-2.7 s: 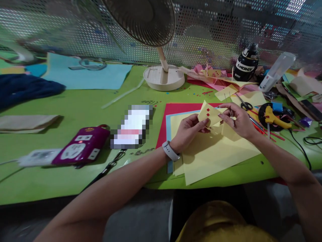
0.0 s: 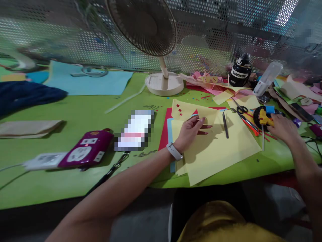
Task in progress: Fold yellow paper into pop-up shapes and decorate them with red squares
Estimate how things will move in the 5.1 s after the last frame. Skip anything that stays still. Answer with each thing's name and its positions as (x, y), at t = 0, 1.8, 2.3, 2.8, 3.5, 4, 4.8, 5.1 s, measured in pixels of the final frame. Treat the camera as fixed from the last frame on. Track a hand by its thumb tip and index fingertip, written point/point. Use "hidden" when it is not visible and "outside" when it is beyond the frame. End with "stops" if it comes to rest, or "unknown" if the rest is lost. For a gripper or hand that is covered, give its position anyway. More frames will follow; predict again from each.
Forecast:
yellow hot glue gun: (265, 119) (268, 111) (267, 110) (279, 105) (296, 116) (270, 90) (223, 121) (222, 122)
black round palette: (261, 117) (248, 115) (247, 114) (255, 110) (265, 112) stops
right hand: (267, 124)/(268, 116) (260, 116)/(262, 114) (259, 117)/(263, 113) (269, 111)/(275, 109) (285, 114)/(290, 114) (256, 100)/(257, 99) (217, 129)/(226, 131) (217, 129)/(225, 131)

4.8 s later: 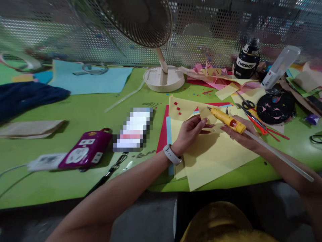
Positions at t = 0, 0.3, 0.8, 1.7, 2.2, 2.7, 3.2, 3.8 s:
yellow hot glue gun: (226, 120) (226, 120) (226, 120) (226, 122) (226, 122) (226, 122) (225, 122) (297, 87)
right hand: (219, 129)/(230, 131) (219, 129)/(229, 131) (221, 128)/(231, 131) (221, 128)/(231, 132) (221, 128)/(233, 132) (221, 129)/(233, 132) (220, 128)/(234, 131) (281, 99)/(291, 94)

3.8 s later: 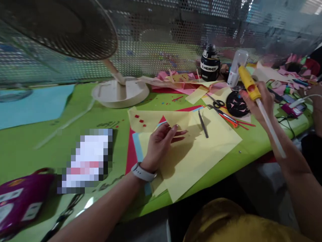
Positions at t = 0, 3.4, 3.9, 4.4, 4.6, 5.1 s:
yellow hot glue gun: (249, 83) hidden hidden hidden (248, 112) (247, 114)
black round palette: (237, 104) hidden hidden (243, 109) stops

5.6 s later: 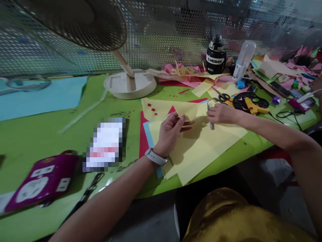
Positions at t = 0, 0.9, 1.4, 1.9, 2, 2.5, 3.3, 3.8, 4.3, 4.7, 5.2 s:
metal tweezers: (210, 116) (222, 91) (207, 88) (195, 86) (195, 86) (194, 86) (194, 87) (199, 82) (206, 100) (206, 102) (205, 104)
right hand: (210, 116)/(211, 120) (209, 92)/(215, 98) unknown

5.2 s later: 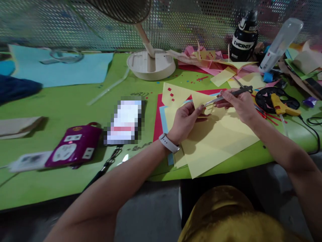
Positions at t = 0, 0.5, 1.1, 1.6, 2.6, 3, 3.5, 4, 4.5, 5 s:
folded yellow paper with red squares: (191, 95) (190, 94) (189, 96) (190, 95) (197, 98) stops
metal tweezers: (229, 95) (232, 94) (234, 94) (233, 95) (239, 94) stops
left hand: (208, 105)/(202, 110) (209, 107)/(204, 107) (208, 108)/(199, 104) (208, 108)/(199, 102) (213, 114)/(207, 108) stops
right hand: (218, 89)/(220, 96) (221, 89)/(224, 94) (223, 89)/(225, 94) (221, 90)/(226, 93) (228, 88)/(233, 90) (227, 89)/(231, 91) (227, 91)/(230, 92) (229, 89)/(233, 90) stops

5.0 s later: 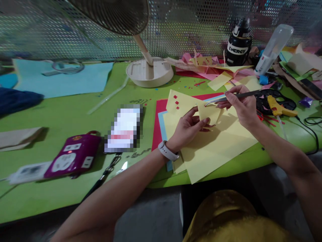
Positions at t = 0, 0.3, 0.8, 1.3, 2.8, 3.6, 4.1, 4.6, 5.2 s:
folded yellow paper with red squares: (195, 102) (195, 102) (195, 102) (194, 102) (190, 101) (190, 102) (191, 101) (190, 99) (188, 100)
metal tweezers: (232, 97) (233, 97) (233, 98) (244, 87) (228, 102) stops
yellow hot glue gun: (276, 108) (276, 108) (276, 108) (276, 108) (276, 108) (277, 104) (279, 107) (259, 75) (218, 109)
small red paper square: (205, 106) (205, 105) (205, 106) (204, 105) (198, 102) (197, 102) (199, 103) (197, 99) (197, 100)
left hand: (211, 120)/(206, 110) (211, 120)/(206, 110) (211, 120)/(206, 111) (211, 119)/(205, 112) (208, 114)/(200, 114) (207, 114)/(201, 116) (209, 114)/(202, 116) (207, 112)/(203, 116) (206, 112)/(202, 116)
right hand: (225, 91)/(229, 92) (225, 91)/(229, 92) (226, 91)/(230, 92) (239, 78)/(240, 82) (241, 95)/(239, 97) (272, 102)/(268, 99) (285, 111)/(280, 102) (239, 94)/(243, 91) (216, 120)/(225, 122)

